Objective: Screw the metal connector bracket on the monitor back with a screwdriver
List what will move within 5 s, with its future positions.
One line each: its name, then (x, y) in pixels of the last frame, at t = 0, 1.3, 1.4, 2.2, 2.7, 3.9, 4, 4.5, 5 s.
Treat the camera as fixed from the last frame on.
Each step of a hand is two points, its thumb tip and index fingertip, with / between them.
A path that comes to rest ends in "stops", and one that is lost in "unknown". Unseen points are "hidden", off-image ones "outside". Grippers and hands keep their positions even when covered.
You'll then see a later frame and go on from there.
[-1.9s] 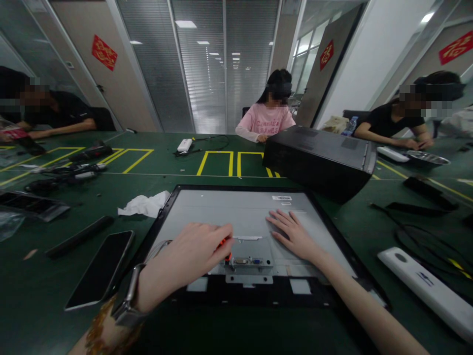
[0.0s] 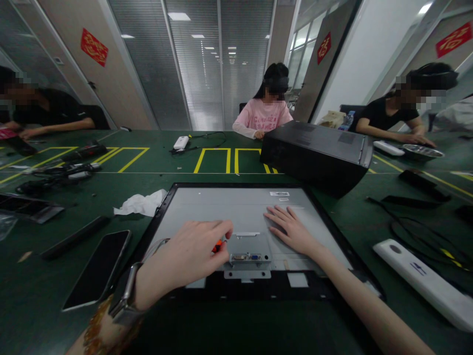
orange and black screwdriver: (220, 246) (217, 245) (218, 245) (219, 251) (219, 243) (226, 247) (223, 246) (228, 253) (220, 248)
left hand: (222, 244)/(226, 243) (222, 245)/(221, 243) (231, 239)/(222, 237) (214, 258)/(224, 250) (227, 238)/(220, 235) (236, 249)/(237, 252) (235, 247)/(228, 251) (227, 253)/(238, 249) (234, 250)/(220, 252)

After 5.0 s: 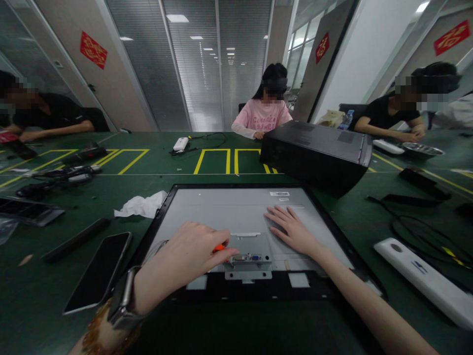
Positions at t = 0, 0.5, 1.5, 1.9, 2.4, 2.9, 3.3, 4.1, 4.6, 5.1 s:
orange and black screwdriver: (220, 248) (222, 253) (223, 247) (219, 245) (221, 244) (223, 247) (222, 246) (218, 243) (221, 242) (229, 244)
left hand: (235, 251)/(221, 253) (217, 258)/(229, 257) (220, 249)/(225, 240) (229, 245)/(217, 245) (223, 240)/(221, 237) (221, 255)/(234, 242) (237, 251)/(220, 253) (231, 246)/(219, 241) (230, 246)/(223, 242) (236, 247)/(232, 246)

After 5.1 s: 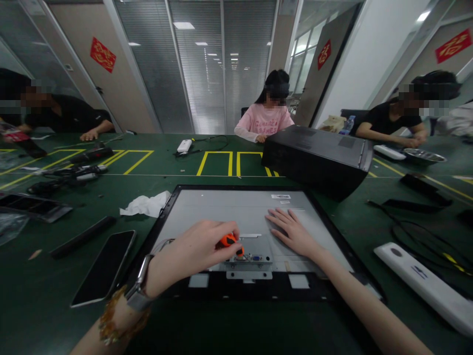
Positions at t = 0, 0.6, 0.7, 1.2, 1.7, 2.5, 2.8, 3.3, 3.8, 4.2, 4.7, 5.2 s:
orange and black screwdriver: (231, 243) (242, 246) (242, 246) (244, 248) (242, 246) (244, 248) (243, 253) (242, 245) (224, 237) (227, 239) stops
left hand: (239, 246)/(234, 245) (250, 253)/(246, 251) (251, 253)/(246, 250) (251, 253)/(251, 247) (250, 252)/(239, 241) (251, 251)/(243, 247) (247, 258)/(245, 249) (251, 249)/(246, 246) (228, 237)/(225, 240) stops

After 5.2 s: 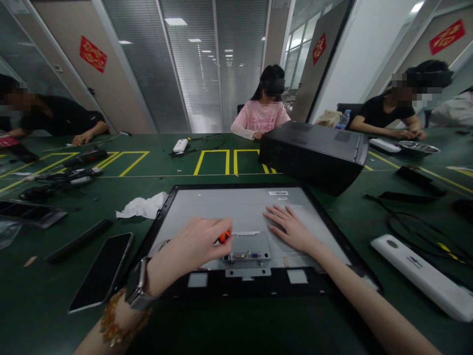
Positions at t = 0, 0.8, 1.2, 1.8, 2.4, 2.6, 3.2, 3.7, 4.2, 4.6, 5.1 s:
orange and black screwdriver: (224, 239) (226, 249) (218, 242) (223, 246) (222, 246) (223, 249) (220, 240) (220, 240) (221, 245) (217, 243) (223, 245)
left hand: (228, 237)/(225, 241) (217, 256)/(233, 254) (228, 243)/(217, 246) (224, 251)/(229, 247) (223, 250)/(228, 247) (218, 258)/(230, 252) (229, 236)/(223, 234) (229, 235)/(222, 230) (218, 250)/(228, 242) (229, 241)/(217, 238) (223, 248)/(229, 241)

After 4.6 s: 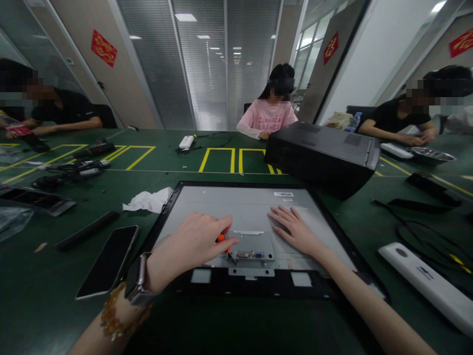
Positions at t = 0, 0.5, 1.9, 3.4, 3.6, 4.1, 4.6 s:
orange and black screwdriver: (222, 241) (228, 243) (236, 253) (252, 249) (253, 250) stops
left hand: (235, 239)/(223, 235) (229, 246)/(235, 239) (239, 253)/(240, 251) (256, 255)/(256, 248) (256, 258)/(256, 250) (254, 257)/(257, 254) (262, 258)/(255, 252)

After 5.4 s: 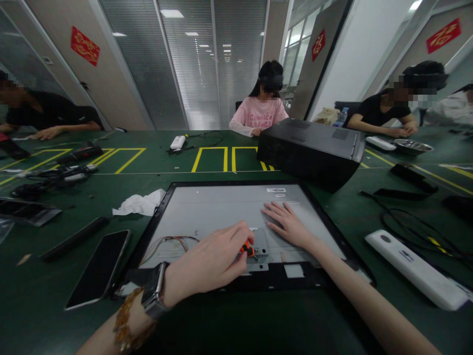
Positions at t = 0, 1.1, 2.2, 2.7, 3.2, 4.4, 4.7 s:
orange and black screwdriver: (246, 248) (243, 247) (241, 246) (236, 243) stops
left hand: (245, 254)/(253, 250) (252, 250)/(244, 247) (245, 254)/(247, 249) (237, 249)/(241, 243) (242, 245)/(240, 242) (245, 241)/(235, 241) (241, 244)/(240, 241)

